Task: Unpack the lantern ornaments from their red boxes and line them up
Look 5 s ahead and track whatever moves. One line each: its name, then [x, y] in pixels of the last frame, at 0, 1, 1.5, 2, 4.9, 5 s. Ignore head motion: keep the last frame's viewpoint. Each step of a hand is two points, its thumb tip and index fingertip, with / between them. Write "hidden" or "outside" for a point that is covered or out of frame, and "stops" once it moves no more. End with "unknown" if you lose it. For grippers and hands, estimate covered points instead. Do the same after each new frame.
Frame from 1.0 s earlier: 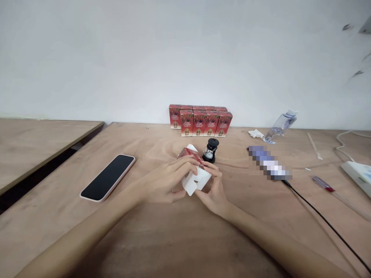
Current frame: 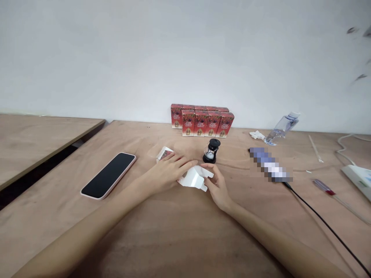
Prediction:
red lantern box: [182, 168] [157, 150] [135, 124] [137, 121] stops
black lantern ornament: [212, 151] [212, 151] [212, 151] [212, 151] [182, 156] [174, 149]
left hand: [180, 173]/[195, 165] [171, 163]/[173, 147] [153, 131]/[149, 123] [146, 133]/[138, 125] [172, 150]/[170, 156] [168, 148]/[167, 154]
right hand: [200, 178]/[201, 168] [198, 179]/[196, 168] [193, 189]/[185, 174] [208, 161]/[228, 146] [212, 154]/[211, 165] [208, 156]/[206, 167]

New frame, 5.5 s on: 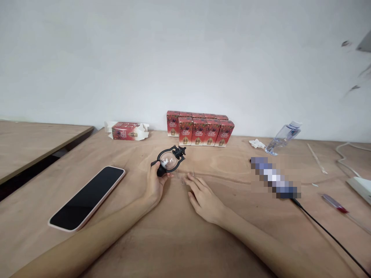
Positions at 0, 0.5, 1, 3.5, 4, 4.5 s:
black lantern ornament: [169, 161] [187, 170] [195, 173] [197, 166] [200, 165] [203, 164]
thin wire lantern handle: [181, 178] [177, 203] stops
white battery cover: hidden hidden [181, 172] [187, 160] [190, 159] [196, 159]
left hand: [161, 162]/[161, 166] [181, 175]/[175, 165] [182, 176]/[181, 172] unknown
right hand: [190, 193]/[182, 181] [200, 181]/[203, 166] [208, 169]/[203, 170] [214, 166]/[213, 173] stops

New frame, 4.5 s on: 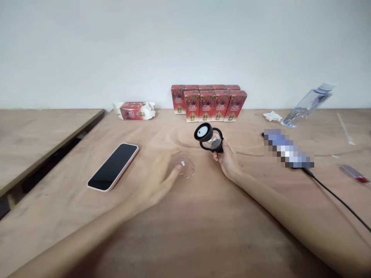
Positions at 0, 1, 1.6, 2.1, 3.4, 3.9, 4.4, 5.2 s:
black lantern ornament: [210, 138] [176, 132] [181, 138] [182, 138] hidden [181, 141] stops
white battery cover: [202, 132] [177, 132] [185, 139] [189, 137] hidden [183, 176] stops
left hand: [180, 165]/[180, 152] [182, 136]/[178, 125] [177, 140]/[182, 133] [174, 144]/[180, 133] unknown
right hand: [224, 139]/[219, 147] [190, 136]/[191, 133] [188, 144]/[186, 144] [193, 141]/[191, 142] [189, 153]/[190, 156] [192, 143]/[192, 145] stops

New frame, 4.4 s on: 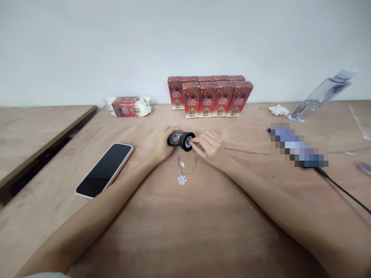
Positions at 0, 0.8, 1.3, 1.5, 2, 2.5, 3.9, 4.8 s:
silver button battery: hidden hidden hidden hidden [190, 140] [189, 141] [190, 167] [190, 167]

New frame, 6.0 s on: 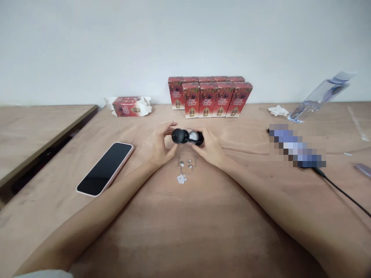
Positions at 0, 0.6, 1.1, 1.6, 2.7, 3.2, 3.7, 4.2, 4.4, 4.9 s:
black lantern ornament: [188, 137] [178, 132] [169, 133] [170, 134] [174, 120] stops
red lantern box: [192, 101] [192, 101] [191, 101] [209, 116] [185, 143] [182, 142] [189, 146] [186, 140] [181, 136] [169, 123]
red lantern ornament: hidden hidden hidden hidden hidden hidden hidden [215, 137] [218, 129] [228, 132]
left hand: [176, 141]/[173, 122] [184, 138]/[178, 124] [172, 139]/[166, 124] [175, 141]/[169, 128] [164, 139]/[171, 136] [161, 137]/[169, 134] [172, 154]/[173, 131] [171, 149]/[168, 127] [167, 142]/[164, 125] [149, 125]/[158, 125]
right hand: [192, 143]/[192, 132] [187, 147]/[190, 126] [190, 108]/[187, 88] [215, 124]/[227, 103] [221, 138]/[219, 127] [212, 145]/[205, 155] [208, 148]/[205, 152] [224, 135]/[224, 137] [238, 122]/[239, 126] [249, 114]/[252, 116]

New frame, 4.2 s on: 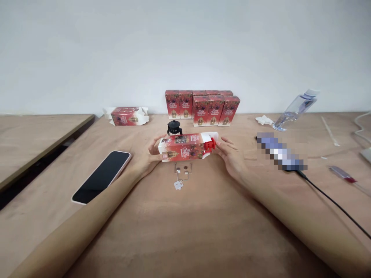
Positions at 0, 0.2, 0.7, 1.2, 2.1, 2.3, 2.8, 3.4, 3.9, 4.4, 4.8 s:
red lantern box: [183, 148] [178, 144] [166, 132] [168, 138] [172, 151] [179, 159] [177, 171] [183, 161] [186, 164] stops
red lantern ornament: [209, 144] [212, 137] [220, 140] [214, 147] stops
left hand: [169, 156]/[166, 136] [165, 150]/[162, 134] [148, 135]/[156, 134] unknown
right hand: [217, 142]/[217, 144] [229, 131]/[230, 134] [238, 124]/[239, 126] [223, 132]/[221, 134] [188, 194]/[197, 161] [187, 187]/[198, 160] [201, 185]/[199, 169] [202, 181]/[202, 169] [200, 177]/[195, 173] [204, 176]/[197, 173] [206, 173]/[201, 169]

